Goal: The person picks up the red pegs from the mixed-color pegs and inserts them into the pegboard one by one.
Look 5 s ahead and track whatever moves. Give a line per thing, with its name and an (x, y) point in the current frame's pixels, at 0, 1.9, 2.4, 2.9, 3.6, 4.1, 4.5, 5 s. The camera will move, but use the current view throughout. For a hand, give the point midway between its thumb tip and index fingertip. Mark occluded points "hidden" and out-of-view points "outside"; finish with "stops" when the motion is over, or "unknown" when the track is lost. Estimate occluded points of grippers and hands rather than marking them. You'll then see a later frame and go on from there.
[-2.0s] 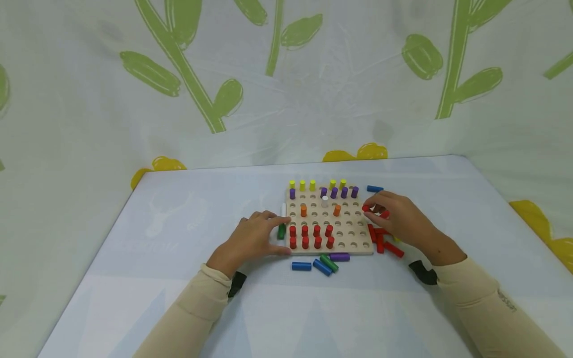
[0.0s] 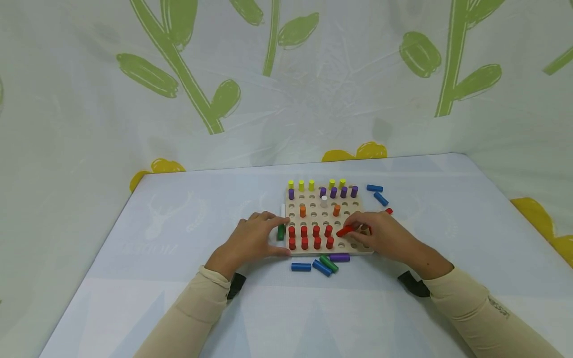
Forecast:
right hand: (345, 235) (342, 234) (347, 230) (361, 222) (379, 220) stops

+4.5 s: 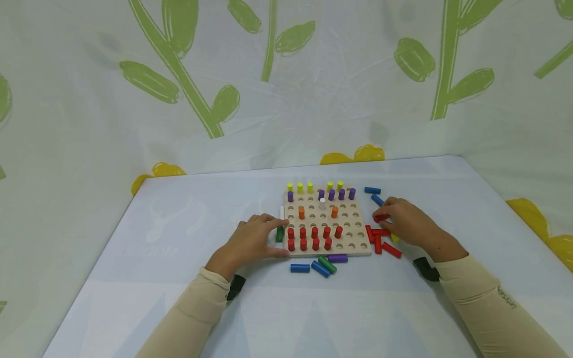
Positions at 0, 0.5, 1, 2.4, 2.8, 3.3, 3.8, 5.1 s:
red wooden peg: (381, 217) (382, 217) (365, 213) (342, 241) stops
right hand: (376, 226) (376, 224) (362, 219) (341, 245) (340, 247) (342, 244) (358, 226) (365, 233)

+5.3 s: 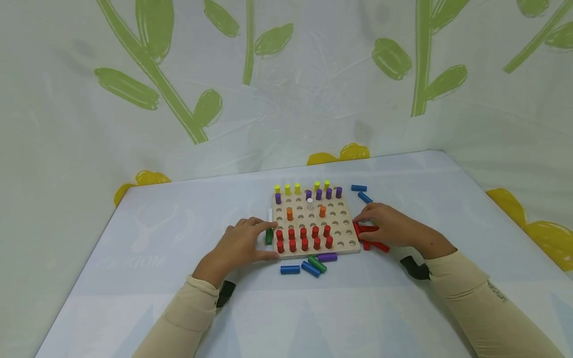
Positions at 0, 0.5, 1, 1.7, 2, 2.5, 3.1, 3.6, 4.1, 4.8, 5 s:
red wooden peg: (357, 230) (357, 227) (357, 221) (342, 226) (341, 227) stops
red wooden peg: (368, 229) (368, 229) (368, 229) (368, 229) (368, 229) (368, 229) (368, 229) (366, 226) (366, 222) (358, 220) (356, 223)
right hand: (354, 232) (354, 230) (354, 224) (340, 228) (339, 230) (338, 230) (361, 228) (362, 231) (362, 227) (354, 226) (352, 228)

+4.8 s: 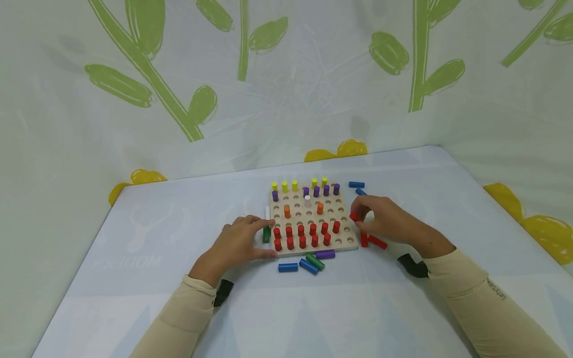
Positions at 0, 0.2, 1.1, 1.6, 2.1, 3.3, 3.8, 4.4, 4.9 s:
red wooden peg: (355, 217) (354, 220) (346, 230) (342, 234) (341, 235) stops
right hand: (352, 223) (350, 225) (343, 231) (341, 235) (340, 237) (338, 241) (340, 238) (349, 230) (358, 231)

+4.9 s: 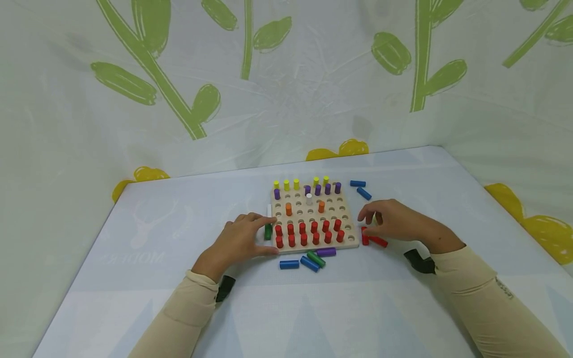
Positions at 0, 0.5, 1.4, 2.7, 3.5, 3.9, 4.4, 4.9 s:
red wooden peg: (364, 236) (364, 236) (364, 234) (353, 221) (349, 221) stops
right hand: (359, 230) (361, 234) (360, 237) (350, 222) stops

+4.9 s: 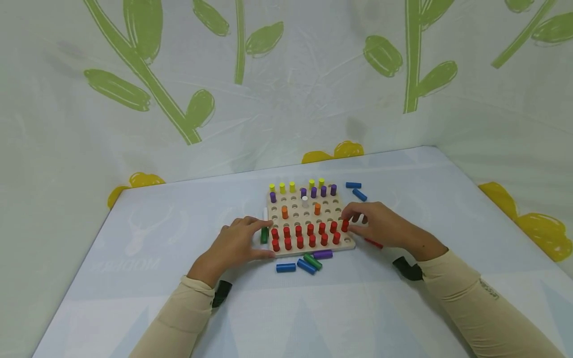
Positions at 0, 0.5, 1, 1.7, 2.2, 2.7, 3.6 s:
red wooden peg: (374, 243) (374, 243) (374, 243) (374, 243) (374, 242) (370, 237) (351, 232)
right hand: (343, 227) (350, 227) (357, 232) (362, 237) (362, 241) (360, 235) (349, 233)

